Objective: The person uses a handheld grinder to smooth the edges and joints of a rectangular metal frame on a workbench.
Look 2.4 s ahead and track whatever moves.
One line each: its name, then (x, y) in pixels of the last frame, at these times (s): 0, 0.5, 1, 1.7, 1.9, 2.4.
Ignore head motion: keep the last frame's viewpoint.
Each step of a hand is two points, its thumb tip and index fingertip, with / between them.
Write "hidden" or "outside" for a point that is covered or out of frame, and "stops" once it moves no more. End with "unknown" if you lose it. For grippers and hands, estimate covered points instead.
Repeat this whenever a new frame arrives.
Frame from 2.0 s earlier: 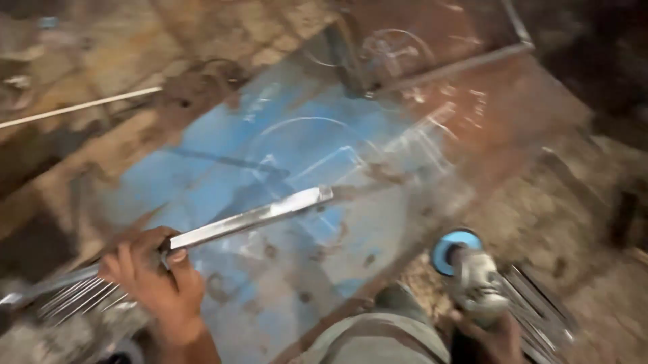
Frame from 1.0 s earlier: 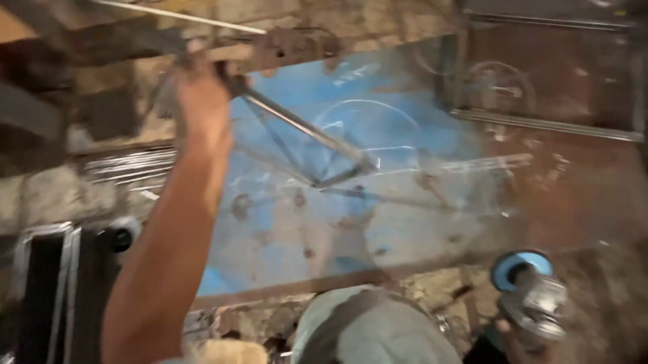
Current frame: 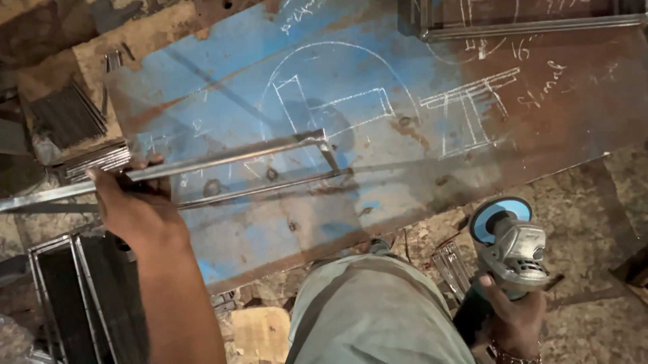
rectangular metal frame: (192, 182) (193, 139) (253, 143) (260, 155) (269, 152) (193, 138)
angle grinder with blue disc: (514, 258) (518, 256) (527, 266) (509, 249) (513, 238) (502, 240)
left hand: (90, 172)/(113, 163) (100, 93)/(116, 83) (215, 68)/(223, 72) (306, 223)/(294, 204) (299, 220)/(298, 207) (216, 134)/(221, 123)
right hand: (485, 280)/(495, 265) (488, 277)/(501, 257) (495, 282)/(510, 267) (478, 270)/(491, 255) (484, 262)/(500, 244) (475, 261)/(490, 244)

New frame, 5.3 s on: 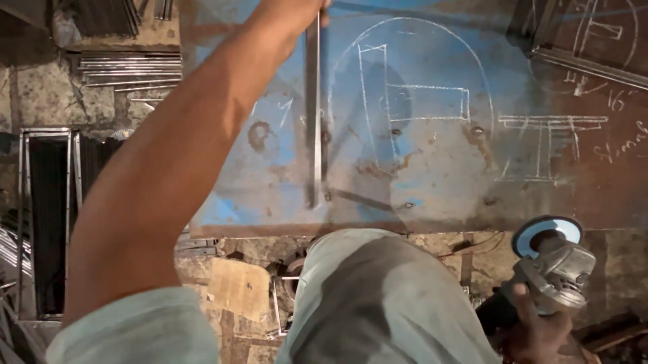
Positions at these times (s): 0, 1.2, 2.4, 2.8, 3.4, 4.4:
rectangular metal frame: (315, 91) (459, 115) (444, 95) (420, 75) (450, 103) hidden
angle grinder with blue disc: (550, 278) (385, 165) (351, 159) (367, 168) (369, 154) (366, 150)
left hand: outside/(327, 2) (573, 102)/(547, 97) (541, 48)/(547, 51) (522, 26)/outside (563, 92)/(550, 54) unknown
right hand: (518, 287)/(528, 279) (370, 181)/(400, 169) (339, 181)/(373, 164) (351, 188)/(386, 169) (353, 172)/(388, 155) (349, 168)/(382, 154)

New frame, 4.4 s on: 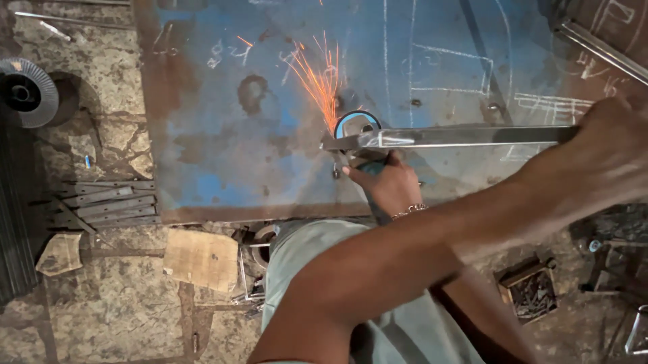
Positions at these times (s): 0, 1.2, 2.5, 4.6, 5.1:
rectangular metal frame: hidden (481, 116) (478, 88) (466, 95) (483, 113)
angle grinder with blue disc: (364, 150) (361, 152) (383, 179) (351, 159) (447, 235)
right hand: (345, 172)/(380, 154) (347, 179)/(392, 161) (397, 190)/(423, 162) (359, 207)/(391, 182) (425, 252)/(445, 242)

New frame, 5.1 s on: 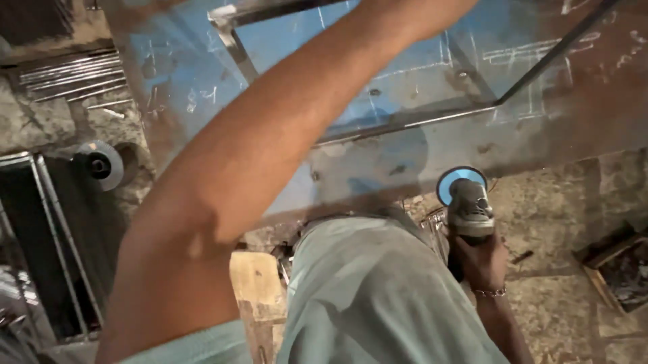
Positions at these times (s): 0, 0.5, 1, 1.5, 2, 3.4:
rectangular metal frame: (406, 79) (404, 95) (424, 116) (451, 113) (454, 125) (391, 127)
angle grinder with blue disc: (470, 210) (478, 212) (474, 211) (450, 168) (441, 164) (443, 169)
right hand: (448, 234)/(472, 219) (457, 235)/(478, 223) (452, 228)/(480, 219) (432, 182)/(446, 180) (422, 179)/(450, 178) (431, 184)/(439, 182)

